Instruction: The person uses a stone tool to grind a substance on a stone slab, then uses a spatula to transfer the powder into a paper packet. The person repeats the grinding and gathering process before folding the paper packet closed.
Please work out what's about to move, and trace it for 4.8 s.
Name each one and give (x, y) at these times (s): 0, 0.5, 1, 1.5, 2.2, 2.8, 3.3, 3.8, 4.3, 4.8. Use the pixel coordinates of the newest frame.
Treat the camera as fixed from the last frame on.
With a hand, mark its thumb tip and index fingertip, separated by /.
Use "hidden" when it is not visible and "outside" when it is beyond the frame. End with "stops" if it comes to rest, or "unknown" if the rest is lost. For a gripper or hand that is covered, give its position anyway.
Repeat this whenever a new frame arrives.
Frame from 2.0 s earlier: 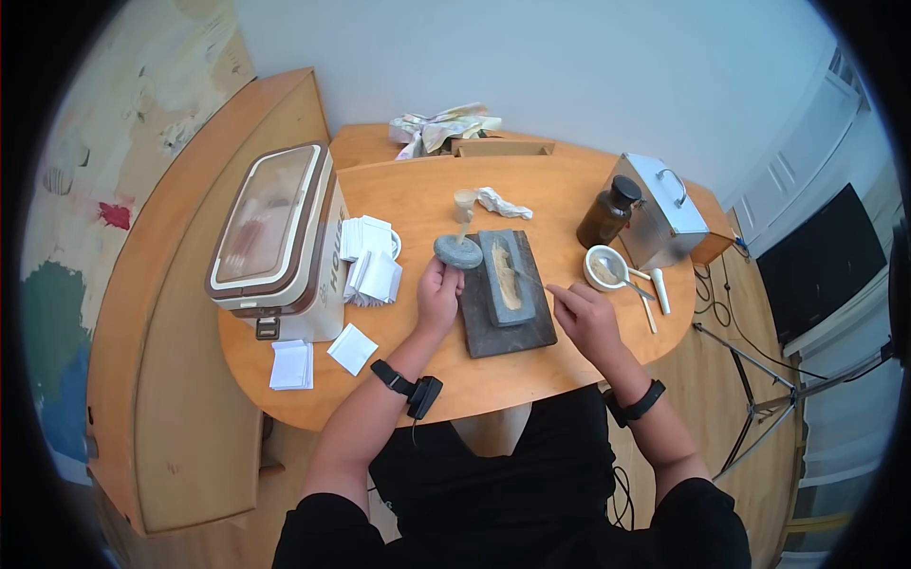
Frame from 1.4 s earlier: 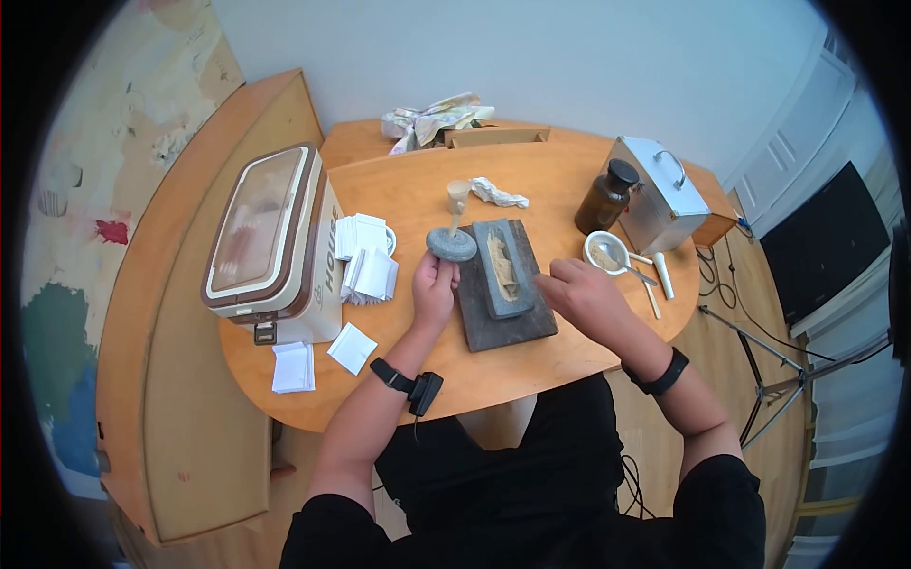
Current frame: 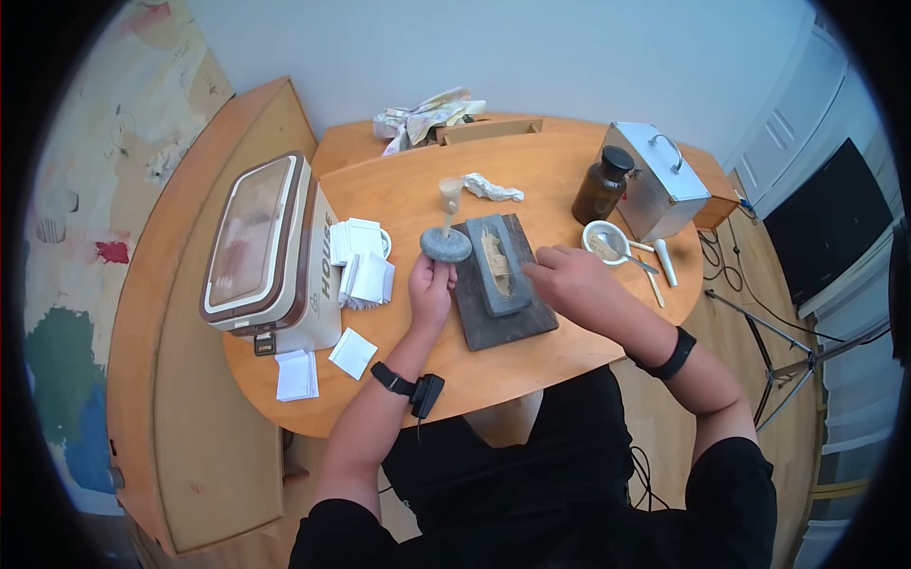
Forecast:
thin metal spatula: (522, 273) (531, 285) (520, 272) (505, 237) (527, 269) (526, 285) (522, 269) (516, 261) (509, 216) (505, 234)
right hand: (541, 288)/(537, 280) (548, 288)/(543, 282) (535, 291)/(532, 284) (521, 254)/(517, 248) (551, 290)/(551, 282) (548, 296)/(536, 286) (541, 286)/(531, 277) (536, 274)/(537, 271) (522, 239)/(523, 235) (525, 249)/(513, 238)

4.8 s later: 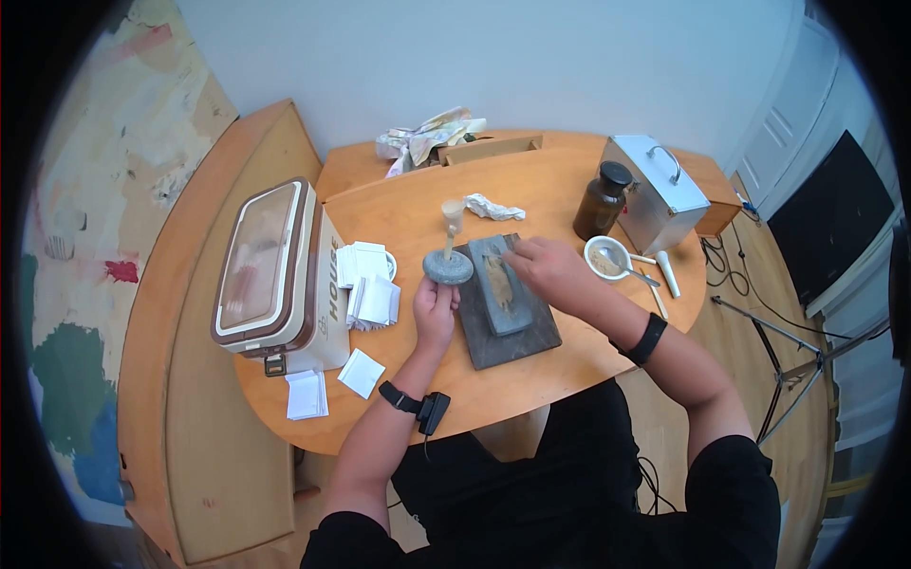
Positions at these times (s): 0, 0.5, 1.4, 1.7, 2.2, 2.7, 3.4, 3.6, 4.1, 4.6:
thin metal spatula: (505, 255) (512, 264) (508, 267) (502, 264) (502, 260) (504, 261) (510, 269) (533, 279) (515, 291) (514, 301)
right hand: (525, 269)/(513, 259) (526, 282)/(514, 269) (522, 282)/(520, 277) (518, 283)/(518, 279) (520, 274)/(515, 268) (522, 282)/(517, 275) (525, 279)/(527, 275) (542, 290)/(539, 279) (536, 303)/(534, 296) (535, 313)/(528, 306)

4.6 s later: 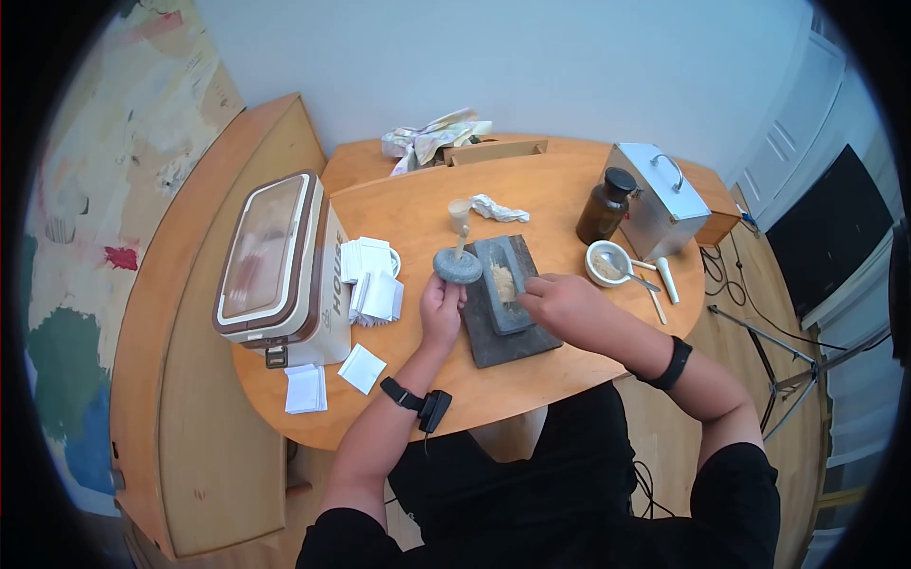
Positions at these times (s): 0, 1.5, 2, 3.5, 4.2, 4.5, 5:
thin metal spatula: (520, 300) (524, 300) (511, 267) (518, 269) (518, 268) (528, 270) (526, 287)
right hand: (539, 312)/(533, 306) (548, 317)/(546, 313) (533, 281)/(520, 268) (536, 280)/(531, 274) (537, 280)/(526, 270) (543, 286)/(535, 274) (541, 297)/(540, 292)

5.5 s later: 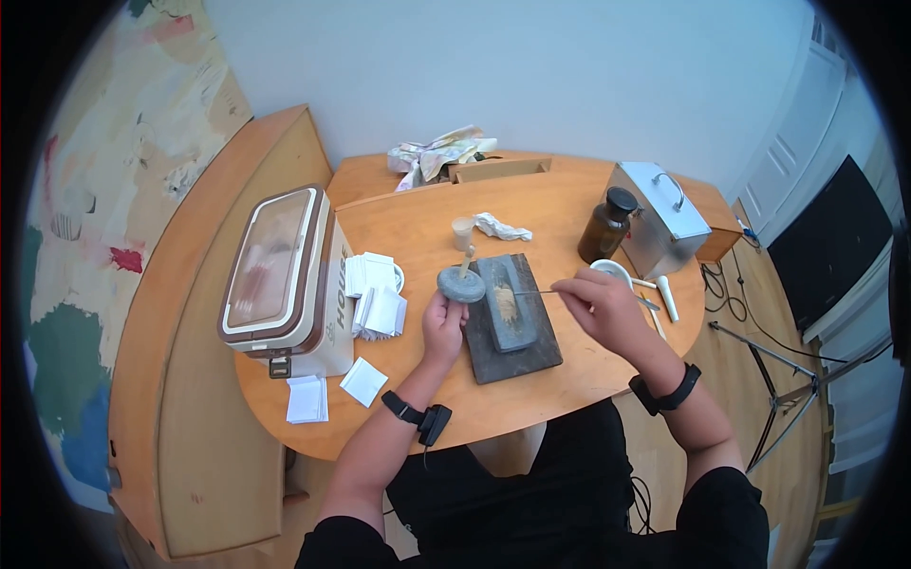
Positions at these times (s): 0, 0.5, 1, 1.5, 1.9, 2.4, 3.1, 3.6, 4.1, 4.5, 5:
gray stone grinding wheel with wooden axle: (461, 283) (460, 285) (464, 284) (502, 268) (509, 299) (508, 301) (500, 272) (510, 303) (500, 274) (509, 302) (498, 271)
thin metal spatula: (547, 292) (598, 318) (576, 317) stops
left hand: (457, 293)/(465, 294) (456, 294)/(463, 293) (457, 293)/(463, 291) (486, 272)/(479, 271) (490, 309)/(483, 305) (490, 315)/(484, 304) (485, 278)/(478, 272) (492, 312)/(487, 302) (483, 283)/(477, 275) (490, 313)/(485, 302) (480, 279)/(472, 272)
right hand: (562, 300)/(558, 293) (609, 322)/(606, 318) (596, 295)/(591, 285) (533, 262)/(528, 265) (540, 297)/(540, 293) (541, 301)/(539, 294) (530, 273)/(528, 265) (539, 302)/(536, 295) (528, 275)/(526, 269) (538, 302)/(534, 297) (526, 272)/(524, 267)

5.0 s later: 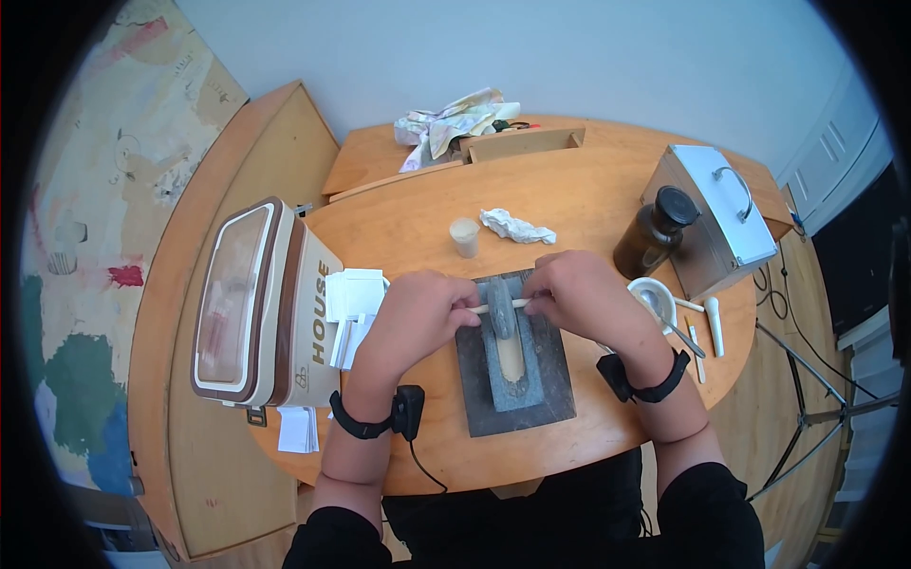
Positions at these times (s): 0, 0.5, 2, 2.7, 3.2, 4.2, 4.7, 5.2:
gray stone grinding wheel with wooden axle: (501, 307) (514, 361) (509, 343) (508, 334) (505, 322) (505, 308) (513, 359) (505, 326)
left hand: (477, 319)/(466, 310) (483, 372)/(477, 358) (487, 355)/(480, 340) (487, 346)/(479, 331) (484, 338)/(476, 325) (481, 323)/(475, 310) (482, 373)/(480, 358) (481, 341)/(477, 327)
right hand: (538, 310)/(536, 301) (551, 358)/(546, 347) (546, 342)/(542, 331) (546, 330)/(544, 322) (542, 327)/(540, 317) (538, 308)/(539, 298) (550, 354)/(548, 345) (544, 328)/(543, 317)

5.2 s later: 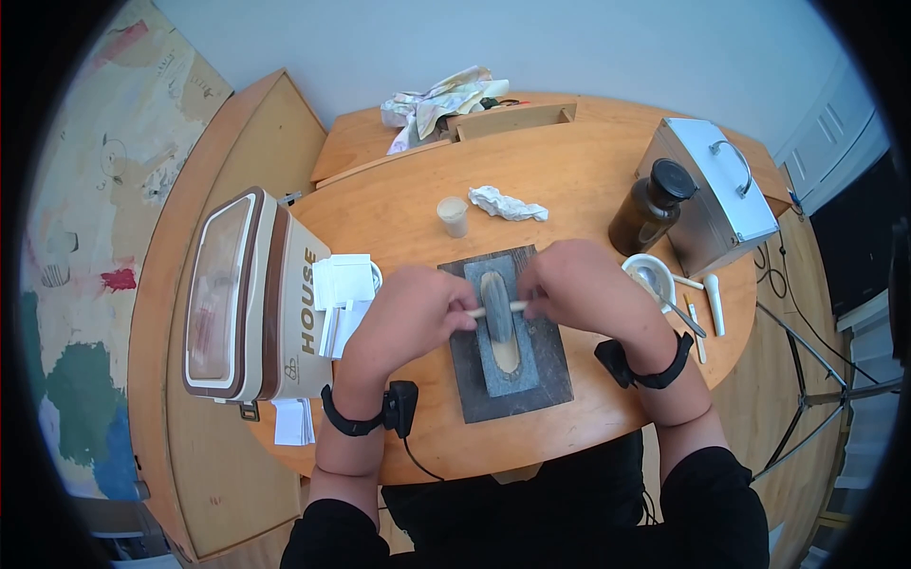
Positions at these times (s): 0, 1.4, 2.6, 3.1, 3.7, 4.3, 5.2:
gray stone grinding wheel with wooden axle: (495, 307) (497, 297) (493, 290) (492, 286) (490, 268) (500, 324) (506, 347)
left hand: (471, 324)/(467, 310) (476, 315)/(470, 299) (471, 301)/(466, 288) (471, 299)/(466, 286) (467, 283)/(461, 267) (476, 340)/(470, 324) (482, 366)/(476, 348)
right hand: (537, 309)/(535, 297) (538, 298)/(535, 289) (535, 290)/(534, 281) (531, 287)/(532, 280) (524, 267)/(527, 260) (538, 321)/(538, 312) (550, 346)/(550, 335)

